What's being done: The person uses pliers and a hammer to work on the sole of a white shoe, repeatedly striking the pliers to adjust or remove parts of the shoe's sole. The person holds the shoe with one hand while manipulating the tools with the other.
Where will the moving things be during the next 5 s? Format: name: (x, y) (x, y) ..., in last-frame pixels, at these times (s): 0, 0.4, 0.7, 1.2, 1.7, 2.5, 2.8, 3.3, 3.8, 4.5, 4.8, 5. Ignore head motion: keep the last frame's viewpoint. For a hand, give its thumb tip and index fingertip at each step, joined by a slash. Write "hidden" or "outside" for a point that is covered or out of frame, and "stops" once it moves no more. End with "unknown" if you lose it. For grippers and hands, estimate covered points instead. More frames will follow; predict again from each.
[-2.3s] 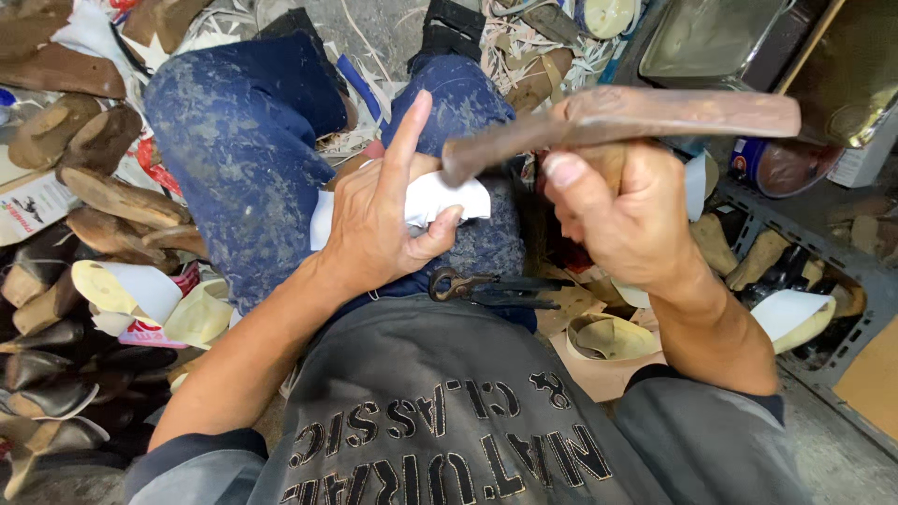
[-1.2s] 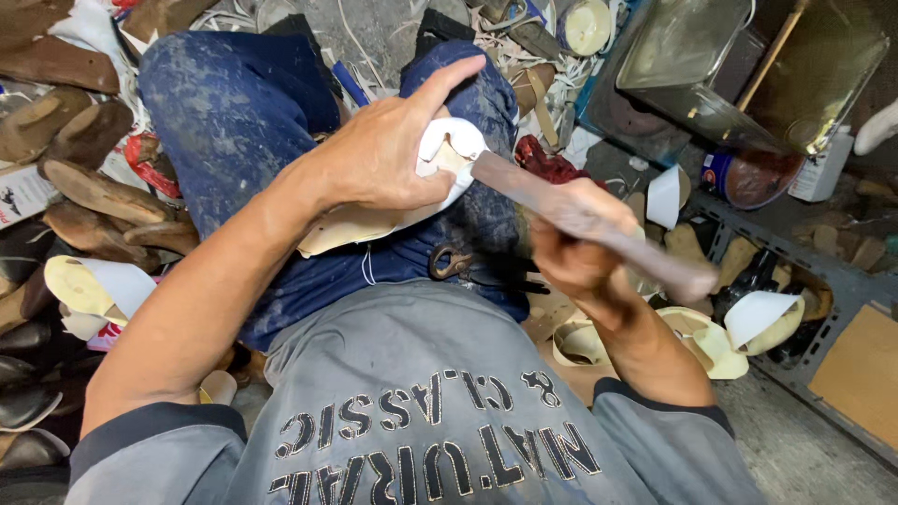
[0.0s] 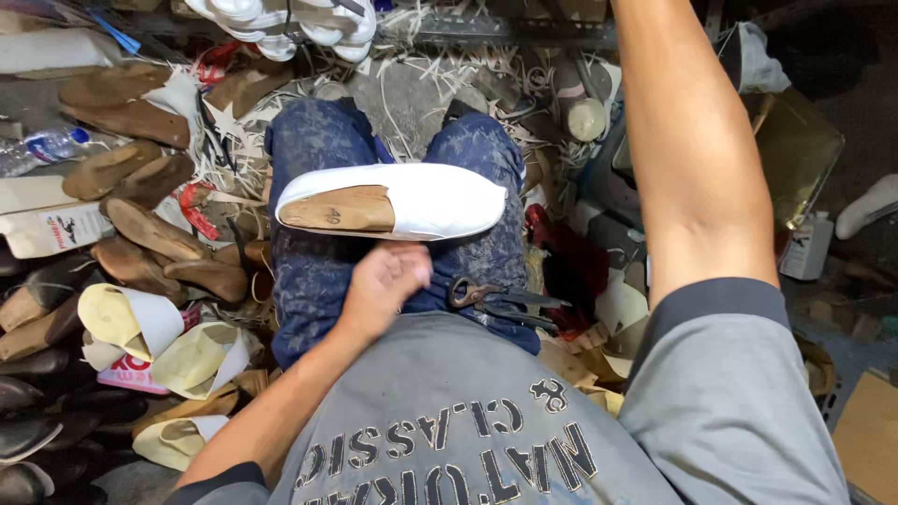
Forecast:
white shoe on wooden last: (393, 202) (358, 183) (392, 197) (393, 202) (402, 225) (391, 209) (399, 202) (401, 211) (407, 188) (419, 189) (423, 197) (422, 204)
dark metal pliers: (500, 302) (500, 302) (500, 302) (500, 302) (500, 302) (517, 316) (505, 261) (512, 234) (508, 270) (512, 210) (514, 224) (516, 234)
left hand: (424, 273)/(421, 253) (335, 215)/(385, 164) (347, 186)/(416, 165) (347, 188)/(416, 174) (357, 213)/(425, 200) (450, 224)/(449, 168) (447, 210)/(447, 167) (448, 218)/(452, 167) (455, 195)/(444, 144) (449, 169)/(444, 170) (459, 212)/(457, 161) (452, 217)/(462, 166)

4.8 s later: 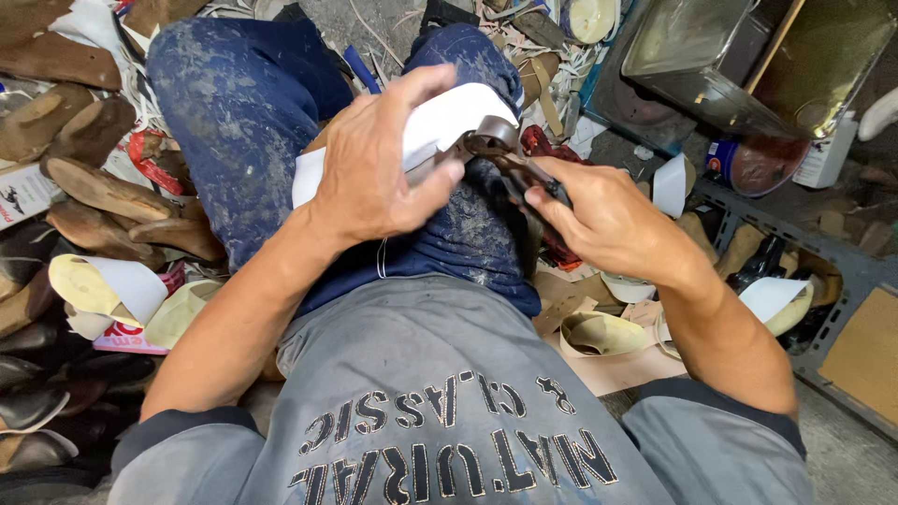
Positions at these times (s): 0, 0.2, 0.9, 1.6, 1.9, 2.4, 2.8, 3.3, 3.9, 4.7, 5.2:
white shoe on wooden last: (404, 144) (404, 153) (392, 153) (394, 155) (394, 159) (394, 166) (399, 154) (398, 154) (401, 143) (399, 149) (392, 161)
dark metal pliers: (519, 171) (522, 185) (505, 195) (497, 207) (508, 200) (511, 194) (525, 182) (519, 199) (509, 180) (506, 193) (505, 202)
left hand: (451, 160)/(443, 94) (443, 166)/(451, 99) (447, 169)/(454, 101) (441, 179)/(442, 107) (447, 175)/(447, 108) (454, 168)/(456, 105) (462, 166)/(461, 95) (459, 168)/(465, 97) (460, 159)/(468, 83) (452, 168)/(476, 98) (476, 159)/(469, 122)
right hand: (535, 192)/(521, 177) (528, 212)/(509, 213) (503, 229)/(480, 214) (499, 237)/(486, 195) (520, 226)/(509, 172) (522, 230)/(535, 222) (531, 219)/(533, 210) (517, 227)/(516, 198) (506, 208)/(504, 208) (510, 214)/(504, 193) (508, 213)/(509, 210)

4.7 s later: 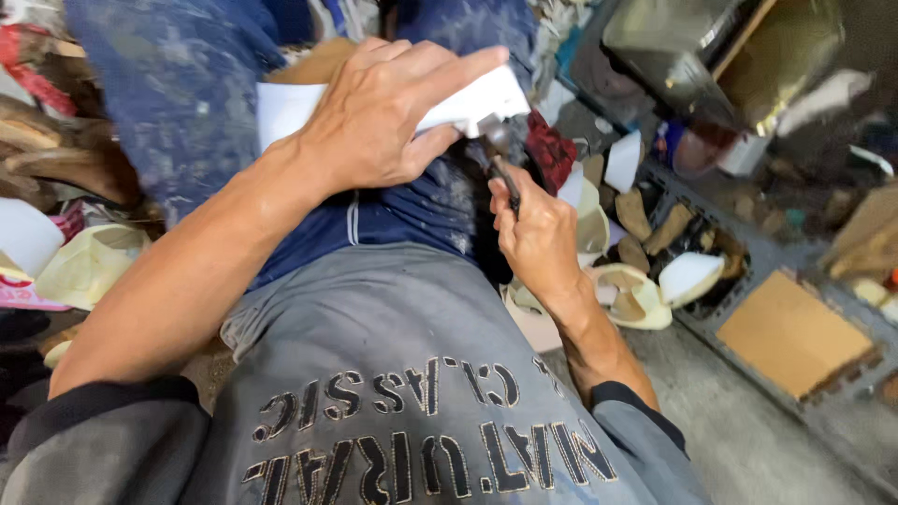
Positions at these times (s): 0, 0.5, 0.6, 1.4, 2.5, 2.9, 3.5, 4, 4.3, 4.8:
white shoe on wooden last: (393, 107) (382, 120) (383, 117) (389, 115) (399, 115) (400, 117) (396, 113) (407, 118) (405, 116) (399, 139)
dark metal pliers: (502, 168) (498, 179) (498, 176) (514, 106) (500, 182) (516, 169) (517, 187) (514, 146) (504, 149) (491, 191)
left hand: (449, 136)/(493, 59) (483, 130)/(476, 84) (486, 126)/(480, 80) (467, 85)/(462, 48) (443, 110)/(458, 38) (443, 125)/(458, 57) (467, 117)/(445, 63) (442, 105)/(459, 37) (443, 104)/(455, 56) (463, 137)/(465, 90)
right hand: (500, 190)/(497, 167) (498, 188)/(499, 185) (500, 187)/(501, 192) (531, 146)/(544, 102) (506, 199)/(501, 170) (550, 195)/(533, 148) (523, 212)/(516, 183) (529, 176)/(521, 147) (507, 166)/(510, 148) (498, 211)/(507, 195)

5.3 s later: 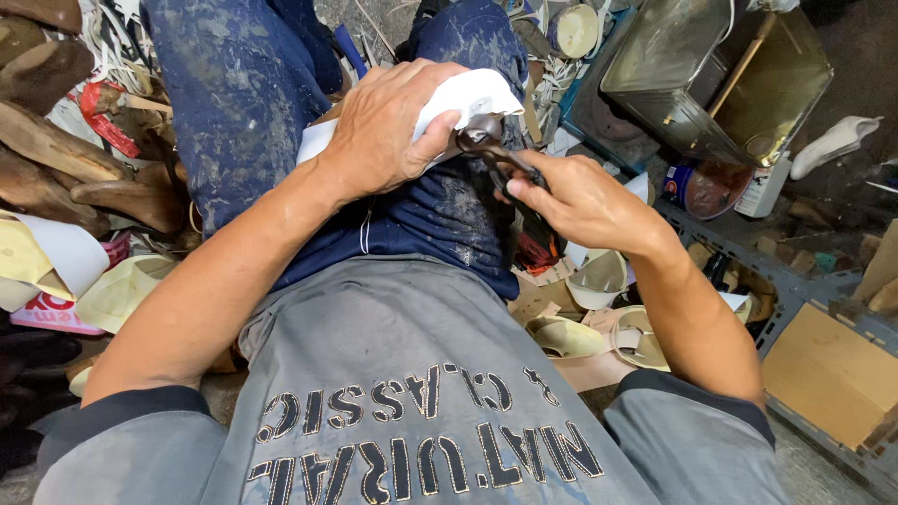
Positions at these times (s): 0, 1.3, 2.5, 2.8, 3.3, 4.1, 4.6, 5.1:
white shoe on wooden last: (413, 126) (388, 121) (415, 129) (411, 128) (378, 116) (386, 137) (387, 130) (413, 190)
cobbler's hammer with wooden handle: hidden hidden (606, 176) (584, 160) (607, 162) (581, 177) (606, 148) (671, 150)
dark metal pliers: (505, 166) (466, 245) stops
left hand: (457, 117)/(466, 76) (466, 106)/(453, 75) (463, 139)/(459, 69) (459, 132)/(460, 67) (467, 140)/(474, 60) (496, 131)/(433, 114) (484, 138)/(440, 111) (410, 227)/(403, 191)
right hand: (510, 186)/(511, 191) outside (544, 144)/(529, 123) (519, 152)/(501, 88) (573, 156)/(558, 158) (538, 183)/(541, 156) (568, 157)/(569, 148) (638, 154)/(620, 164)

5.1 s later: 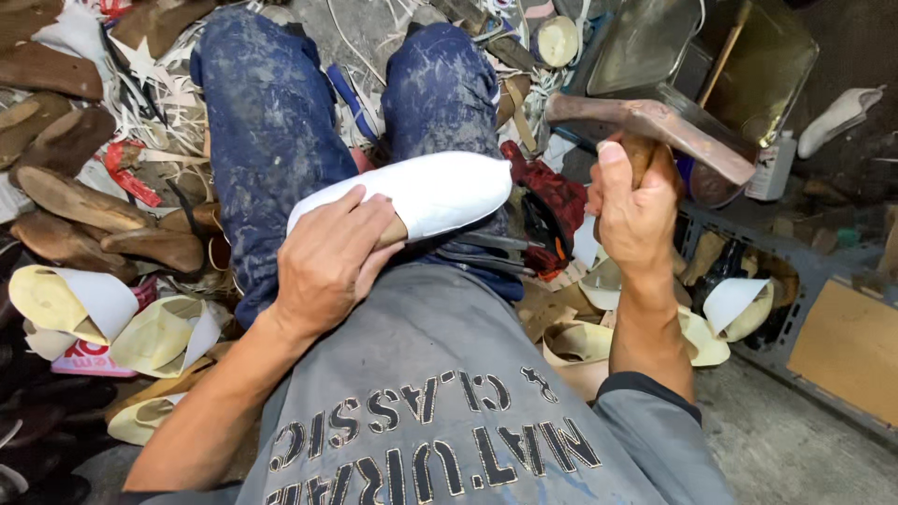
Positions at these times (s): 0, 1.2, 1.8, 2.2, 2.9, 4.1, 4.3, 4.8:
white shoe on wooden last: (401, 202) (361, 104) (365, 103) (298, 89) (351, 135) (350, 111) (355, 117) (374, 134)
cobbler's hammer with wooden handle: (643, 137) (522, 142) hidden hidden hidden hidden hidden hidden
dark metal pliers: (485, 251) (485, 251) (485, 251) (485, 251) (485, 251) (485, 251) (473, 230) (525, 211)
left hand: (403, 236)/(391, 203) (366, 140)/(344, 109) (391, 186)/(383, 164) (253, 105)/(325, 52) (277, 126)/(368, 91) (274, 90)/(371, 70) (303, 94)/(380, 82) (379, 161)/(312, 79)
right hand: (611, 145)/(597, 157) (486, 143)/(494, 112) unknown

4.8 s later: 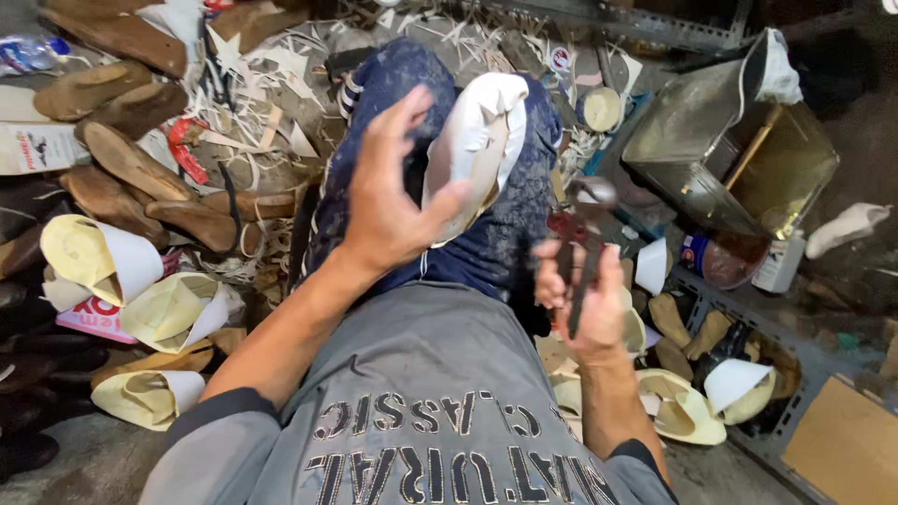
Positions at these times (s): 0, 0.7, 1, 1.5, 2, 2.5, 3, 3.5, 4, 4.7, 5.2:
white shoe on wooden last: (470, 157) (505, 160) (517, 173) (514, 165) (508, 160) (510, 165) (515, 172) (511, 172) (502, 171) (504, 158) (498, 179)
dark metal pliers: (578, 252) (565, 201) (597, 216) (574, 227) (573, 202) (582, 202) (584, 209) (593, 202) (573, 227) (579, 186) (569, 238)
left hand: (469, 181)/(428, 101) (521, 168)/(531, 103) (536, 189)/(549, 129) (527, 171)/(537, 113) (522, 172)/(538, 108) (518, 196)/(550, 118) (529, 192)/(556, 122) (534, 172)/(549, 129) (537, 172)/(549, 137) (521, 154)/(538, 121) (533, 181)/(548, 147)
right hand: (613, 250)/(551, 250) (580, 234)/(582, 188) (647, 244)/(629, 207) (592, 265)/(589, 226) (591, 227)/(566, 211) (608, 234)/(597, 211) (599, 229)/(590, 209) (643, 207)/(625, 180) (600, 258)/(608, 233) (598, 215)/(597, 193) (593, 266)/(595, 238)

